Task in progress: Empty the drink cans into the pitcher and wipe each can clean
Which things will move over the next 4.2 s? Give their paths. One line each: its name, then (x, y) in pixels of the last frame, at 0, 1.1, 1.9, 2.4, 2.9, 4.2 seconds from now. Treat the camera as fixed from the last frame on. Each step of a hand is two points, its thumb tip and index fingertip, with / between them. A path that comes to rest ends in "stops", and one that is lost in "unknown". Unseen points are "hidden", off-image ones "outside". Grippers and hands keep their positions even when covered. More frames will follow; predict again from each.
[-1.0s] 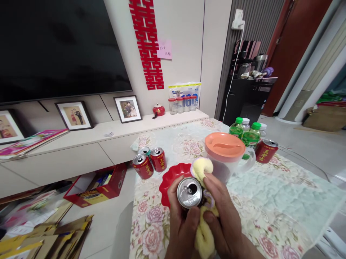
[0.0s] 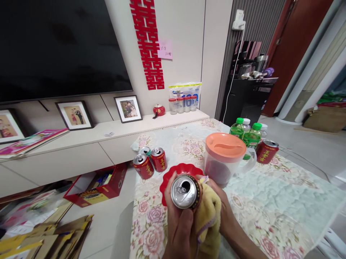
red drink can: (185, 192) (192, 193) (189, 193) (187, 194) (193, 193) (195, 197)
yellow cloth: (208, 218) (208, 221) (211, 218) (207, 216) (206, 227) (216, 215)
left hand: (186, 203)/(175, 180) (191, 200)/(181, 177) (190, 205)/(171, 180) (197, 201)/(182, 180) (194, 209)/(186, 186) (202, 211)/(185, 182)
right hand: (205, 180)/(197, 188) (208, 191)/(199, 174) (200, 183)/(197, 186) (205, 186)/(197, 178) (211, 208)/(212, 180) (203, 181)/(202, 186)

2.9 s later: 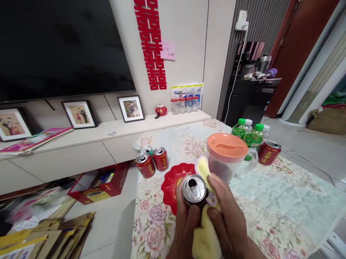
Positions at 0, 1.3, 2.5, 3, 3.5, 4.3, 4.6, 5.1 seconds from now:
yellow cloth: (207, 224) (217, 214) (219, 217) (214, 222) (212, 223) (209, 226) (213, 223) (217, 220)
left hand: (195, 207)/(187, 185) (203, 209)/(186, 181) unknown
right hand: (212, 207)/(213, 179) (204, 180)/(203, 186) (209, 180)/(197, 176) (203, 179)/(195, 190) unknown

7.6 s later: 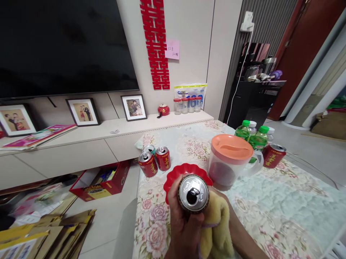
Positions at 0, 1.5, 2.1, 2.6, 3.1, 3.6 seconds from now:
red drink can: (193, 195) hidden (186, 190) (201, 198) (200, 203) hidden
yellow cloth: (216, 224) hidden (203, 232) (212, 233) (223, 227) (208, 226)

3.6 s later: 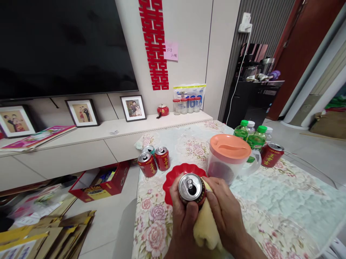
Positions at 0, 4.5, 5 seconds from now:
yellow cloth: (206, 224) (218, 235) (212, 238)
right hand: (209, 190)/(201, 179) (204, 188)/(190, 189) (199, 199)/(190, 193)

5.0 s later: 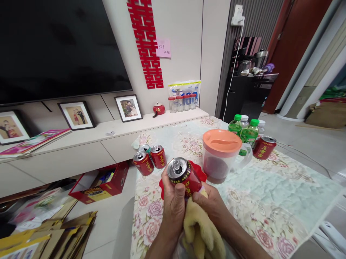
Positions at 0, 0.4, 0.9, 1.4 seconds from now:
red drink can: (184, 176) (168, 171) (176, 176) (211, 188)
yellow cloth: (201, 229) (192, 232) stops
left hand: (177, 180)/(172, 162) (160, 175)/(156, 157) (172, 173)/(168, 162) (207, 194)/(197, 174)
right hand: (191, 193)/(184, 188) (164, 254)/(171, 230) (197, 204)/(198, 193) (212, 200)/(230, 166)

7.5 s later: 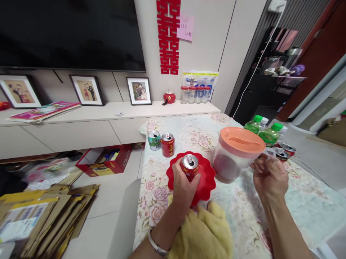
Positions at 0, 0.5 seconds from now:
clear pitcher with orange lid: (235, 155) (245, 175)
right hand: (265, 157)/(269, 169) (280, 168)/(291, 176)

